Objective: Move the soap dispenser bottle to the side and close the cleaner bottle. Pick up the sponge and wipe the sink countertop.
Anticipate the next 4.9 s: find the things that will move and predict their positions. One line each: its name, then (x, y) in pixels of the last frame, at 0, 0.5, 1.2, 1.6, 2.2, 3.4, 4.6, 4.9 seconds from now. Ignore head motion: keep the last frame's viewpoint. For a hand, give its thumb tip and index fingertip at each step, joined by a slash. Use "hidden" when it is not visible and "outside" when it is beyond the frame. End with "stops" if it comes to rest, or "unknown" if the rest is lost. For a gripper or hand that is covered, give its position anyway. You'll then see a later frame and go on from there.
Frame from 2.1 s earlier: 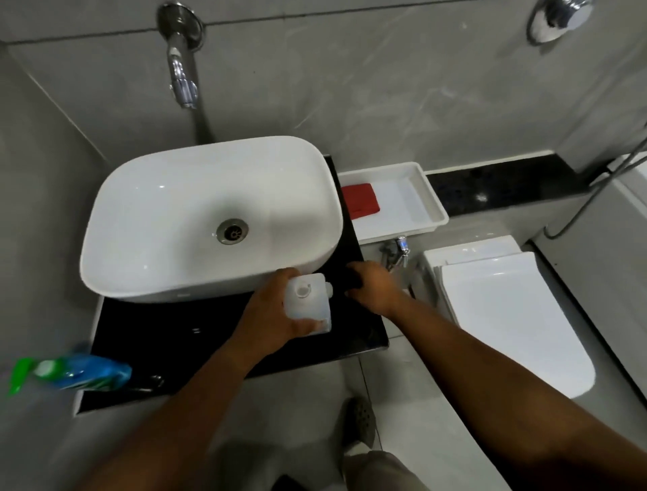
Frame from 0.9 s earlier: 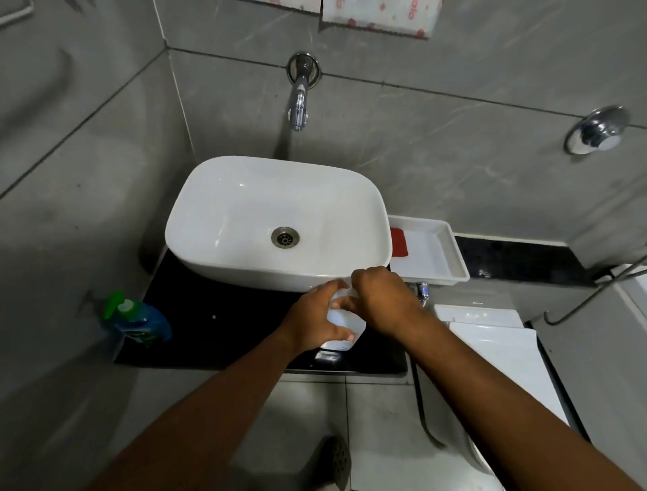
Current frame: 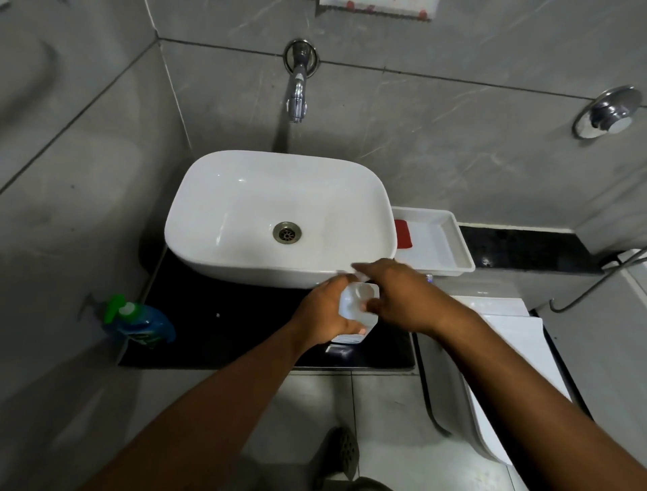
translucent cleaner bottle with blue liquid: (355, 314) (357, 318) (372, 317) (472, 279) (454, 218) (446, 217) stops
white bottle cap: (364, 292) (367, 296) (400, 298) (514, 255) (474, 198) (460, 197) stops
red sponge cloth: (402, 234) (402, 234) (402, 234) (402, 234) (402, 234) (405, 217) (331, 331) (373, 314)
left hand: (368, 331)/(358, 282) (371, 334)/(360, 280) (337, 356)/(335, 315) (427, 319)/(422, 280) (434, 262)/(395, 234) (430, 267)/(397, 232) (253, 333)/(233, 313) (251, 334)/(232, 312)
right hand: (360, 302)/(353, 276) (358, 307)/(359, 285) (369, 322)/(400, 286) (478, 270)/(512, 251) (454, 212)/(472, 196) (403, 213)/(398, 219) (327, 352)/(331, 323) (343, 307)/(370, 298)

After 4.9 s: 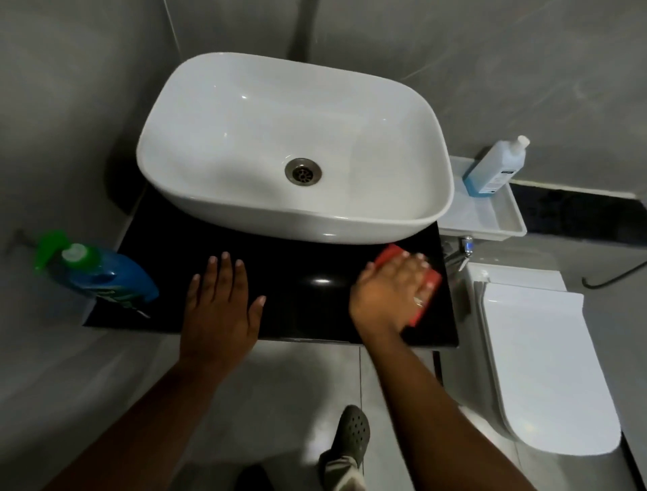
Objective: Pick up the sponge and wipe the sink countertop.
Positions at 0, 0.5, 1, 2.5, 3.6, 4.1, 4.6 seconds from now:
red sponge cloth: (409, 280) (434, 265) (430, 268) (301, 278) (228, 281) (253, 293) (328, 293)
left hand: (256, 295)/(232, 267) (256, 295)/(233, 267) (256, 295)/(233, 268) (253, 282)/(230, 259) (248, 306)/(228, 263) (261, 322)/(253, 278) (343, 326)/(336, 281)
right hand: (373, 269)/(407, 260) (407, 259)/(440, 248) (409, 276)/(437, 259) (279, 292)/(299, 260) (377, 311)/(394, 279) stops

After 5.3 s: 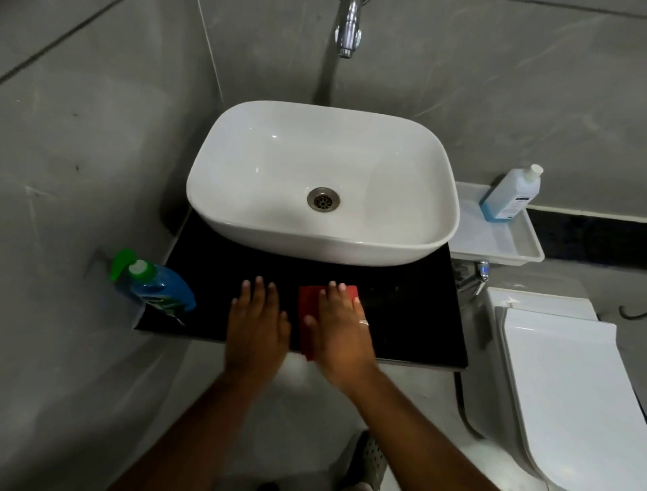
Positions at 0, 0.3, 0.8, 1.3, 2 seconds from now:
red sponge cloth: (323, 316) (400, 301) (428, 344) (501, 311) (456, 188)
left hand: (281, 314)/(268, 295) (276, 317)/(263, 293) (284, 320)/(266, 289) (420, 343)/(414, 301) (477, 257)/(459, 227)
right hand: (311, 314)/(325, 286) (394, 307)/(408, 281) (401, 378)/(435, 324) (508, 331)/(503, 310) (459, 193)/(454, 189)

